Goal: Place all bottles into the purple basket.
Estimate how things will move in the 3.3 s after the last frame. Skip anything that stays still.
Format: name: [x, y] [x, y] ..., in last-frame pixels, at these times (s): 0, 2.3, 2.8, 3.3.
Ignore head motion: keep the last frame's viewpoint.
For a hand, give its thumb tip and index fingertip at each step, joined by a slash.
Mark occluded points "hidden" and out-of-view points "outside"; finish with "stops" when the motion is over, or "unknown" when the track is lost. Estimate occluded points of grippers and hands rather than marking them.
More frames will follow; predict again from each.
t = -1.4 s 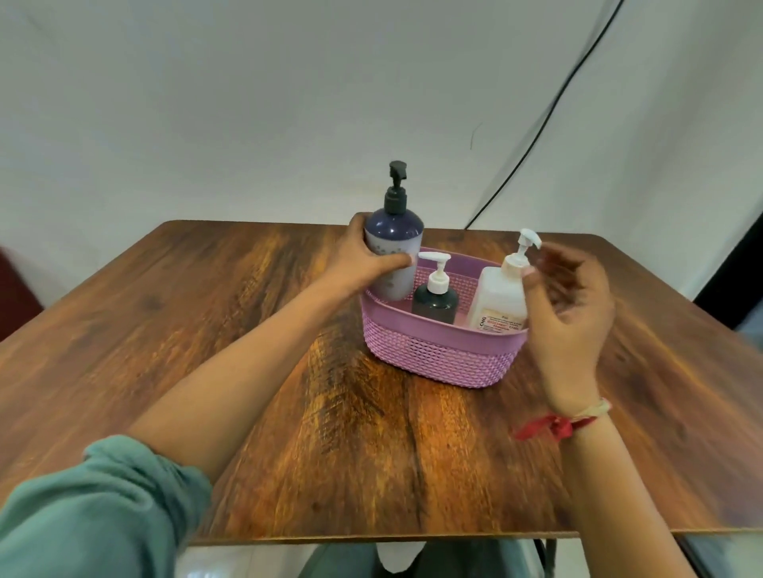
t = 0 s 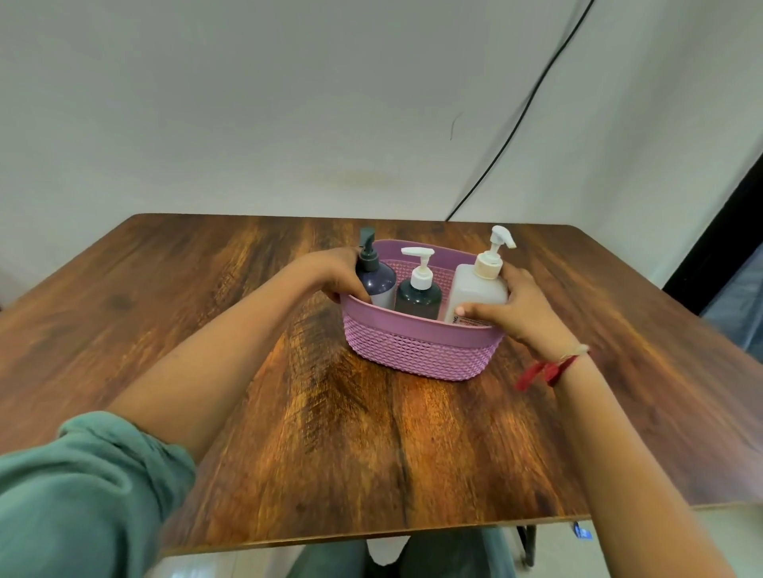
dark blue pump bottle: [373, 290] [336, 205] stops
purple plastic basket: [422, 327] [393, 202] [375, 188] [369, 199]
left hand: [369, 308]/[374, 268] [330, 186]/[339, 186] [321, 172]/[328, 172] [318, 188]/[324, 188]
right hand: [443, 310]/[472, 262] [456, 196]/[441, 197] unknown

